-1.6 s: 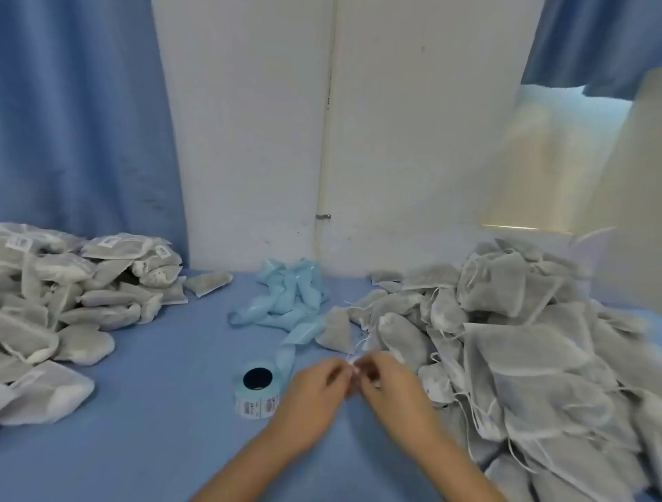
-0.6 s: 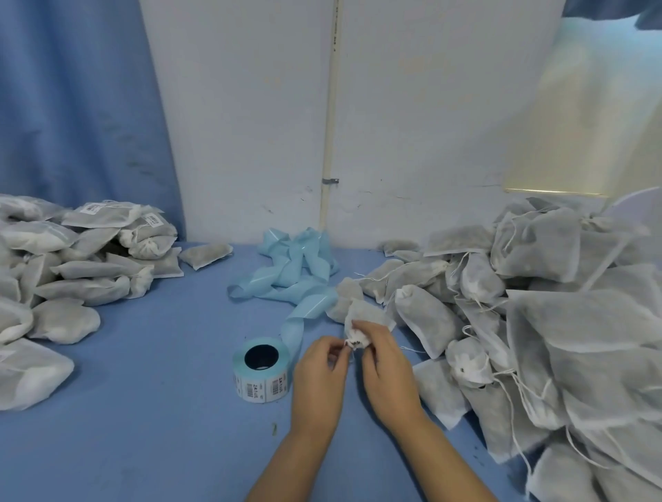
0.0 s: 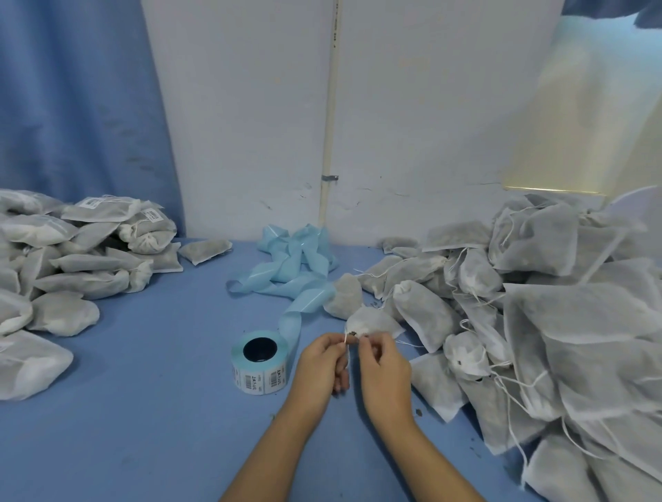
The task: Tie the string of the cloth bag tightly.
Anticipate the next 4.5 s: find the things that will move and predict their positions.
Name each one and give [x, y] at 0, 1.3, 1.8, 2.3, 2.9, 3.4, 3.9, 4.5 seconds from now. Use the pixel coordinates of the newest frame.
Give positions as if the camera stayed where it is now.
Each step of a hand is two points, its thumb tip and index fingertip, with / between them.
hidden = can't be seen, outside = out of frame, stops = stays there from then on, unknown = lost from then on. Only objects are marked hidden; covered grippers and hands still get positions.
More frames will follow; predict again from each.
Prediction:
white drawstring cloth bag: [372, 324] [365, 319] [364, 316] [353, 312] [361, 331] stops
left hand: [338, 348]/[355, 343] [343, 375]/[340, 375] [352, 362]/[362, 346] [355, 349]/[366, 347] [340, 336]/[346, 347] [339, 339]/[347, 340] [343, 337]/[350, 343] [346, 339]/[353, 348]
right hand: [361, 337]/[358, 347] [367, 338]/[363, 347] [368, 353]/[359, 339] [361, 349]/[353, 326] [355, 344]/[354, 339] [343, 354]/[346, 355] [351, 350]/[347, 353] [358, 341]/[352, 348]

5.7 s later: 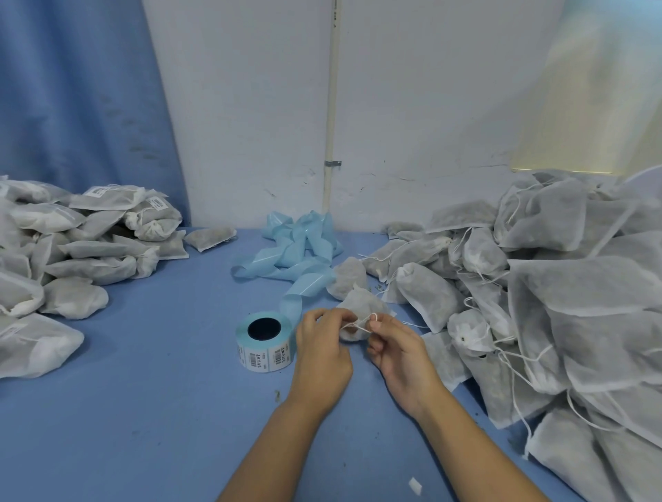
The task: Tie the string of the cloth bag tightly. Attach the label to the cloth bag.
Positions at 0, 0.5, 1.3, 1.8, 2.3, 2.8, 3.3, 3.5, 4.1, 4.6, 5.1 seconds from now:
white drawstring cloth bag: [362, 309] [355, 309] [342, 311] [343, 310] [337, 301] [332, 299] [301, 335] [297, 364] [300, 367] [296, 368] [286, 371]
blue roll of barcode labels: [264, 342] [264, 342] [264, 342] [264, 342] [264, 342] [264, 342] [264, 342] [264, 342] [246, 331] [245, 329] [277, 329]
left hand: [330, 348]/[353, 318] [343, 327]/[347, 310] [304, 326]/[324, 290] [347, 315]/[321, 283] [339, 301]/[300, 289] [330, 299]/[319, 291] [294, 317]/[293, 308] [283, 346]/[299, 332] [283, 345]/[302, 334] [276, 349]/[294, 336] [263, 345]/[282, 325]
right hand: [367, 326]/[367, 322] [375, 325]/[376, 320] [355, 323]/[354, 320] [361, 322]/[357, 320] [358, 321]/[360, 315] [345, 328]/[348, 305] [315, 349]/[318, 294] [304, 354]/[299, 322] [304, 353]/[293, 331] [305, 354]/[300, 328] [323, 333]/[327, 335]

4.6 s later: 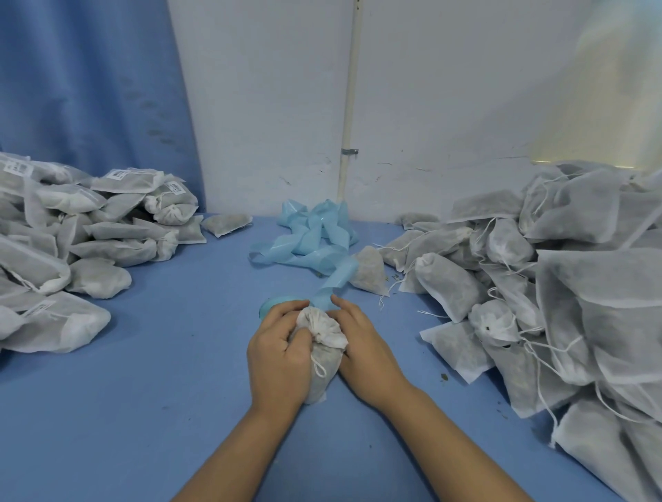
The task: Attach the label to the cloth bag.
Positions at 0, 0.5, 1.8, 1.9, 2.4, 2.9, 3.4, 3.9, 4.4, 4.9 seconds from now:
white drawstring cloth bag: [322, 351] [311, 354] [329, 364] [333, 364] [326, 366] stops
blue roll of barcode labels: [275, 311] [306, 312] [284, 309] stops
left hand: [301, 332]/[320, 320] [289, 328]/[305, 309] [318, 325]/[338, 335] [323, 326]/[336, 344] [321, 335]/[344, 326] [319, 338]/[345, 329] [319, 345]/[344, 337] [313, 342]/[338, 339] [313, 342]/[344, 339] [316, 342]/[345, 336]
right hand: [327, 339]/[321, 313] [344, 319]/[348, 321] [364, 314]/[361, 312] [364, 314]/[356, 311] [344, 324]/[342, 303] [350, 316]/[348, 313] [349, 314]/[345, 315] [358, 312]/[353, 313] [347, 324]/[344, 310] [349, 320]/[342, 311]

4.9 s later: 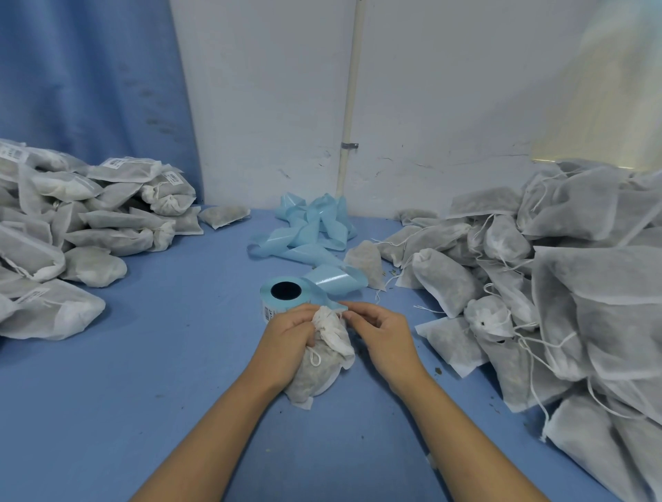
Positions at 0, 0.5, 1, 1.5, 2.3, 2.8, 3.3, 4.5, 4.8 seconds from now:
white drawstring cloth bag: [322, 357] [321, 358] [321, 358] [316, 356] [322, 347] [328, 313] [321, 313] [343, 299] [347, 294]
white barcode label: hidden hidden hidden [338, 310] [373, 292] [342, 325] [329, 331] [342, 309] [349, 305]
left hand: [311, 334]/[340, 329] [313, 334]/[338, 334] [313, 336]/[337, 334] [308, 342]/[337, 329] [311, 327]/[333, 287] [323, 312]/[312, 263] [324, 303]/[311, 264] [336, 310]/[344, 304] [347, 313]/[346, 329]
right hand: [345, 313]/[338, 304] [350, 314]/[336, 305] [355, 312]/[339, 306] [341, 313]/[338, 303] [387, 297]/[385, 291] [358, 319]/[359, 287] [329, 320]/[335, 287] [347, 296]/[341, 296] [361, 286]/[342, 301]

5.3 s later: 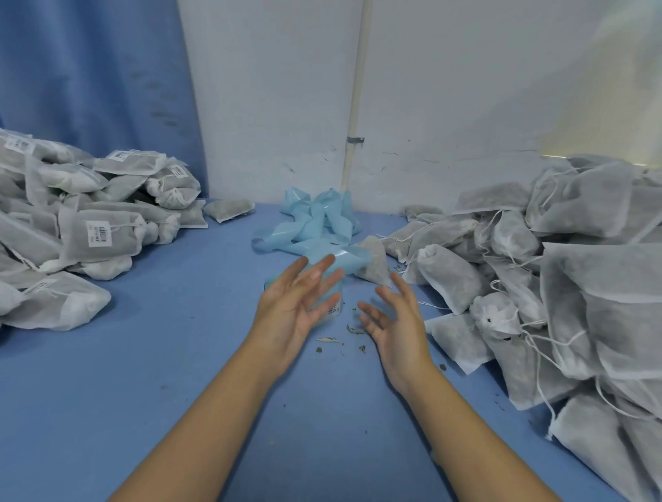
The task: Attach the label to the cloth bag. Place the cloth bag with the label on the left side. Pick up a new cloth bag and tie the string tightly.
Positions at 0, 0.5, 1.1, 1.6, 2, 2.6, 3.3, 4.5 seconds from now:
white drawstring cloth bag: [451, 276] [451, 276] [392, 255] [377, 299] [382, 298] [380, 292] [381, 289] [378, 283]
left hand: [318, 272]/[314, 259] [354, 306]/[367, 291] [344, 289]/[353, 285] [371, 313]/[376, 324] [369, 305]/[382, 325] [369, 313]/[379, 324] [361, 322]/[371, 308] [375, 325]/[382, 314]
right hand: [379, 288]/[384, 269] [432, 293]/[448, 278] [419, 288]/[410, 273] [409, 296]/[388, 289] [399, 297]/[390, 286] [383, 312]/[368, 317] [376, 310]/[365, 327] [392, 314]/[388, 320]

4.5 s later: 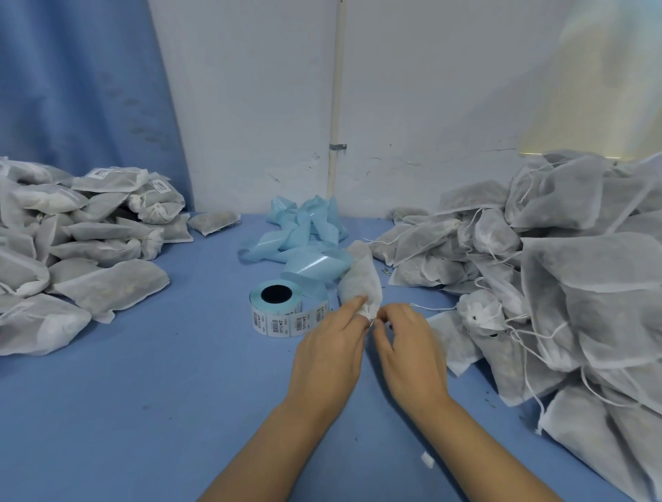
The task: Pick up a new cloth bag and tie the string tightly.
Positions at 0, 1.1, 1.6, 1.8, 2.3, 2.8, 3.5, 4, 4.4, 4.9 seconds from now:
white drawstring cloth bag: [361, 287] [380, 304] [374, 305] [377, 306] [375, 305] [373, 306] [377, 304] [381, 297] [405, 297] [375, 298]
left hand: [362, 329]/[368, 318] [375, 321]/[384, 327] [338, 304]/[348, 307] [343, 305]/[353, 311] [342, 307]/[353, 315] [321, 297]/[330, 301] [354, 320]/[359, 324] [356, 331]/[364, 290] [357, 328]/[357, 299] [365, 332]/[365, 332]
right hand: [378, 317]/[375, 323] [382, 309]/[378, 297] [358, 321]/[356, 325] [366, 319]/[360, 319] [377, 320]/[368, 301] [368, 317]/[366, 318] [365, 322]/[371, 322] [365, 321]/[354, 319] [375, 311]/[363, 311] [385, 315]/[393, 336]

